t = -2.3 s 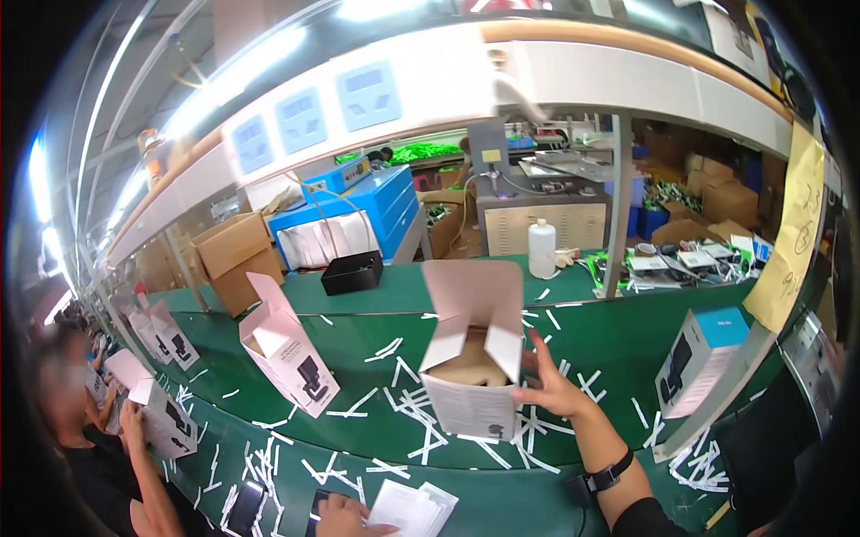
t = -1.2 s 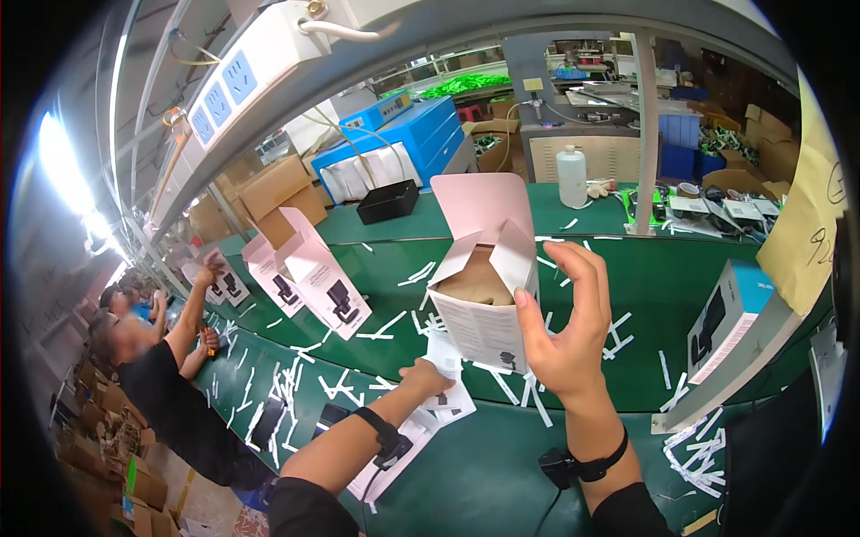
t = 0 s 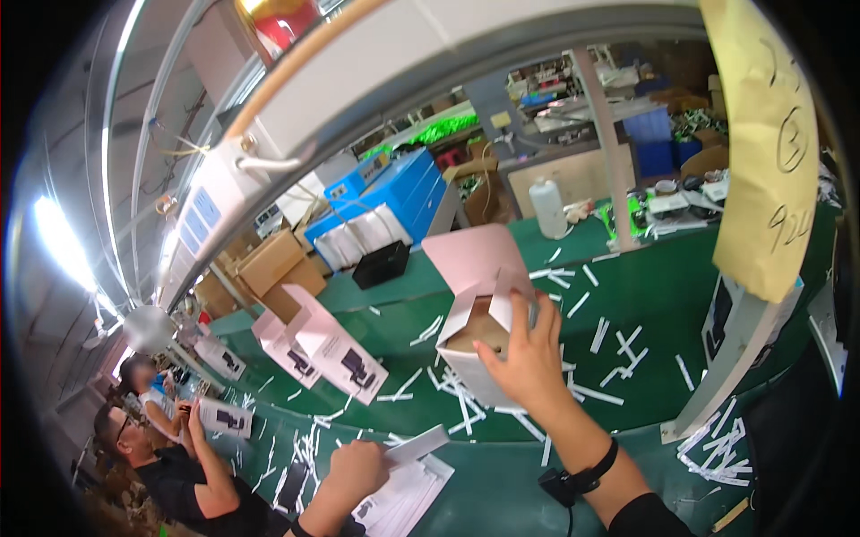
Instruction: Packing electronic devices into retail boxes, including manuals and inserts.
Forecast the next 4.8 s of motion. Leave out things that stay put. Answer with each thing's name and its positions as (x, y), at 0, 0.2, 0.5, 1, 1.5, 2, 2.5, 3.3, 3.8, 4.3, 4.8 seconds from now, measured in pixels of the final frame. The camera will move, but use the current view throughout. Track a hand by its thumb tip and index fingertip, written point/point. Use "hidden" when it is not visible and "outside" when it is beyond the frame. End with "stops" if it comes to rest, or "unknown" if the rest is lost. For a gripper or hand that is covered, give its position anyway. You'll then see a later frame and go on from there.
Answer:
white retail box with teal lid: (486, 338) (491, 353) (502, 354) (489, 343) (494, 341) (486, 335) (490, 342) (510, 349) (504, 348) (505, 349) (513, 347)
white instruction manual: (414, 447) (438, 349) (476, 272) (418, 250) (409, 286) (427, 304) hidden hidden hidden hidden hidden
left hand: (395, 463)/(379, 455) (449, 379)/(449, 372) (475, 295)/(478, 293) (438, 289)/(435, 293) (430, 305)/(388, 282) (444, 310)/(389, 271) (459, 309)/(441, 289) (484, 322)/(464, 281) (486, 347)/(468, 320) (478, 334)/(472, 317) (483, 337)/(479, 324)
right hand: (484, 343)/(516, 294) (511, 330)/(527, 293) (530, 317)/(544, 286) (521, 321)/(532, 284) (532, 318)/(538, 285) (535, 317)/(541, 283) (536, 302)/(548, 268) (531, 313)/(525, 303) (509, 345)/(520, 311) (514, 333)/(526, 315) (523, 331)/(532, 318)

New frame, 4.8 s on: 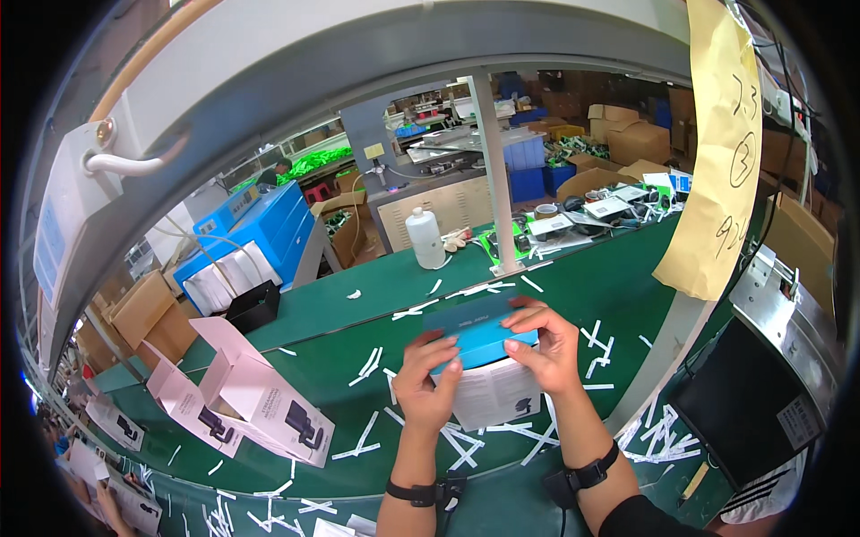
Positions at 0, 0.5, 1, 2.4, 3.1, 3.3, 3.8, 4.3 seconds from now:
white retail box with teal lid: (486, 365) (492, 357) (492, 348) (491, 359) (520, 355) (516, 358) (560, 346) (560, 346)
white retail box with teal lid: (273, 405) (273, 405) (273, 405) (273, 405) (273, 405) (273, 405) (297, 404) (376, 418)
white instruction manual: hidden hidden hidden hidden outside outside outside (251, 421)
left hand: (461, 361)/(454, 350) (487, 383)/(468, 370) (497, 392)/(461, 358) (484, 371)/(474, 362) (487, 375)/(495, 350) (394, 485)/(380, 457) outside (295, 418)/(257, 417)
right hand: (503, 346)/(513, 332) (517, 377)/(530, 349) (520, 363)/(524, 347) (515, 364)/(526, 361) (572, 316)/(571, 308) (564, 322)/(567, 296) (316, 420)/(303, 397) (412, 423)/(407, 409)

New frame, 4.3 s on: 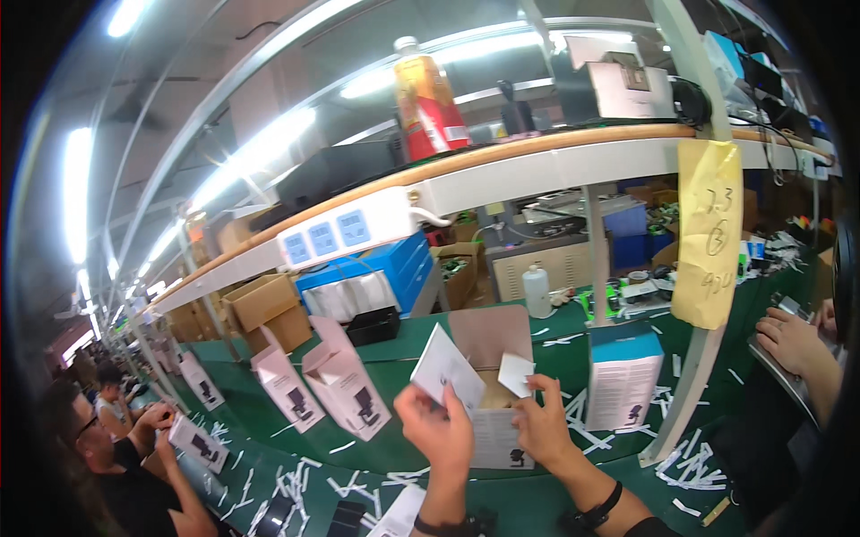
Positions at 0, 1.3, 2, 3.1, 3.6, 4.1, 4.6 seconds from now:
white retail box with teal lid: (494, 409) (527, 405) (538, 413) (557, 399) (564, 396) (582, 396) (614, 395)
left hand: (448, 392)/(422, 386) (509, 394)/(512, 389) (516, 396)/(500, 379) (550, 409)/(540, 394) (565, 419)/(555, 410) (576, 406)/(576, 405) (448, 521)/(418, 497)
right hand: (517, 420)/(518, 408) (549, 391)/(544, 395) (559, 392)/(560, 368) (583, 389)/(586, 379) (597, 403)/(596, 393) (616, 389)/(621, 386) (590, 398)/(590, 395)

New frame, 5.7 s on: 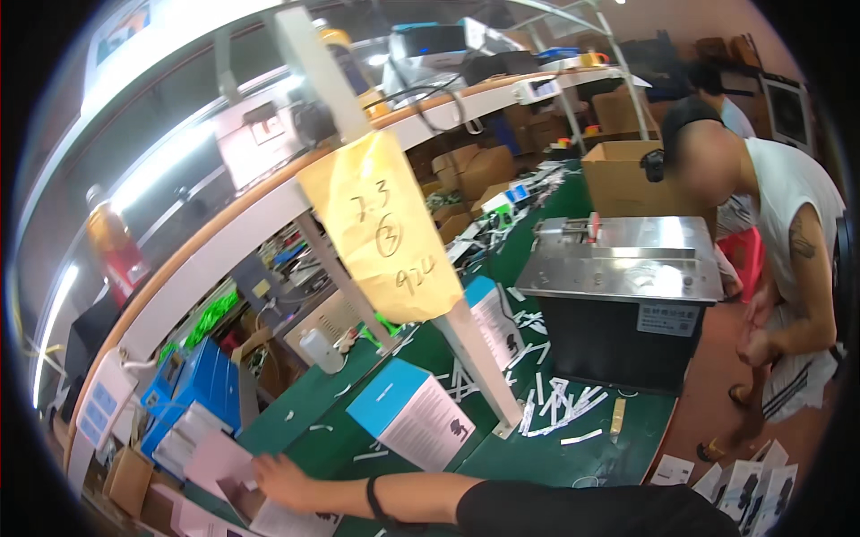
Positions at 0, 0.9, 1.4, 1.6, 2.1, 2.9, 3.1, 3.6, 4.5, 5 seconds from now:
white retail box with teal lid: (269, 499) (306, 486) (315, 497) (309, 494) (305, 491) (336, 473) (332, 475) (349, 471) (352, 463) (358, 455)
white instruction manual: hidden (249, 532) (255, 503) (256, 500) (266, 499) hidden hidden hidden hidden hidden
left hand: outside outside (269, 522)/outside (267, 519)/(243, 527) (273, 515)/(232, 505) (308, 477)/(301, 466) (297, 486)/(247, 478) (314, 479)/(296, 472) (334, 464)/(302, 457) (335, 461)/(315, 456)
right hand: (263, 481)/(262, 473) (294, 450)/(306, 448) (326, 472)/(330, 467) (338, 477)/(332, 462) (333, 470)/(333, 454) (329, 451)/(319, 433) (333, 447)/(316, 399) (342, 451)/(330, 432) (346, 453)/(337, 431) (352, 407)/(346, 397)

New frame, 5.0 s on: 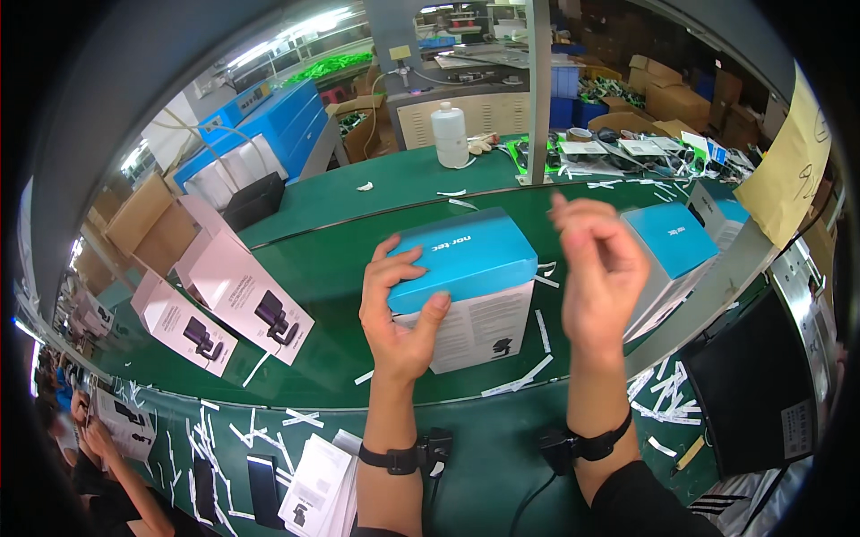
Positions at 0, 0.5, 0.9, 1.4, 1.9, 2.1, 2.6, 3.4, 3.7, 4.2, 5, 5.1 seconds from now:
white retail box with teal lid: (464, 293) (475, 289) (481, 286) (495, 283) (524, 273) (530, 271) (620, 268) stops
white retail box with teal lid: (249, 295) (249, 295) (249, 295) (249, 295) (249, 295) (249, 295) (249, 295) (375, 304) (392, 298) (394, 294) (427, 294) (427, 294)
white instruction manual: (314, 486) (314, 486) (314, 486) (314, 486) (314, 486) (314, 486) (329, 484) (261, 441) (206, 395) (311, 250) hidden hidden
left hand: (450, 295)/(420, 268) (454, 285)/(431, 255) (484, 293)/(466, 274) (506, 317)/(489, 302) (523, 282)/(519, 287) (506, 324)/(501, 281) (352, 489)/(305, 479) (278, 472)/(262, 466) (216, 394)/(191, 366) (325, 284)/(299, 271) (402, 284)/(394, 256) (405, 285)/(397, 260)
right hand: (556, 238)/(561, 219) (503, 258)/(498, 243) (533, 262)/(523, 250) (546, 297)/(540, 281) (576, 265)/(574, 255) (592, 245)/(587, 240) (344, 373)/(368, 268) (396, 323)/(428, 233) (390, 285)/(447, 196) (436, 280)/(438, 239) (446, 269)/(443, 253) (447, 266)/(441, 260)

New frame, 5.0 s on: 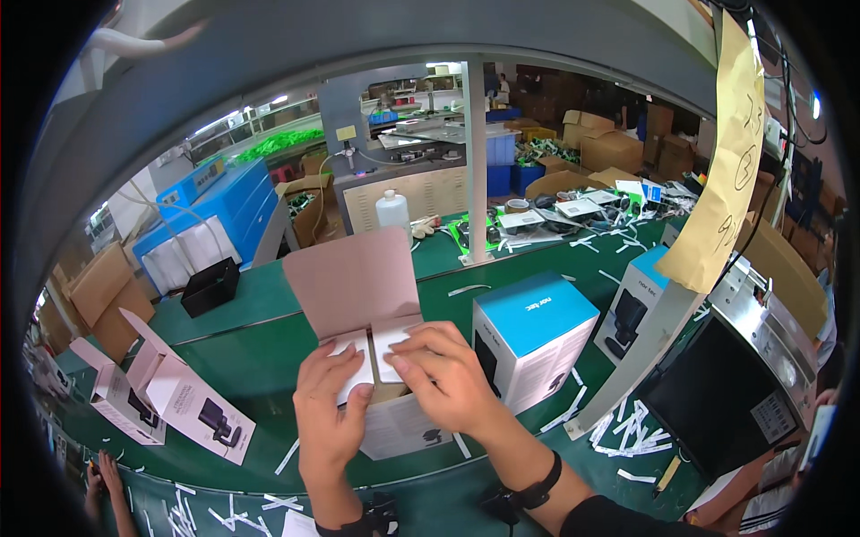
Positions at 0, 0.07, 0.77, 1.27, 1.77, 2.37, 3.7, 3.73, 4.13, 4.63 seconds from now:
white retail box with teal lid: (386, 389) (385, 389) (402, 383) (415, 382) (417, 381) (428, 367) (485, 355) stops
white retail box with teal lid: (199, 403) (199, 403) (199, 403) (199, 403) (199, 403) (199, 403) (199, 403) (199, 403) (245, 400) (313, 399)
white instruction manual: (301, 525) (301, 525) (301, 525) (301, 525) (301, 525) (301, 525) (301, 525) (301, 525) outside outside
left hand: (362, 379)/(352, 354) (365, 379)/(355, 357) (352, 369)/(332, 348) (371, 387)/(317, 343) (375, 384)/(354, 364) (399, 395)/(389, 383) (349, 535)/(292, 516) (348, 536)/(292, 518) outside/(292, 533) outside
right hand: (400, 363)/(395, 349) (400, 360)/(394, 354) (402, 361)/(416, 326) (414, 369)/(421, 346) (413, 371)/(420, 355) (461, 391)/(464, 376) (403, 416)/(397, 372) (369, 424)/(360, 373) (263, 412)/(284, 334) (355, 405)/(374, 303)

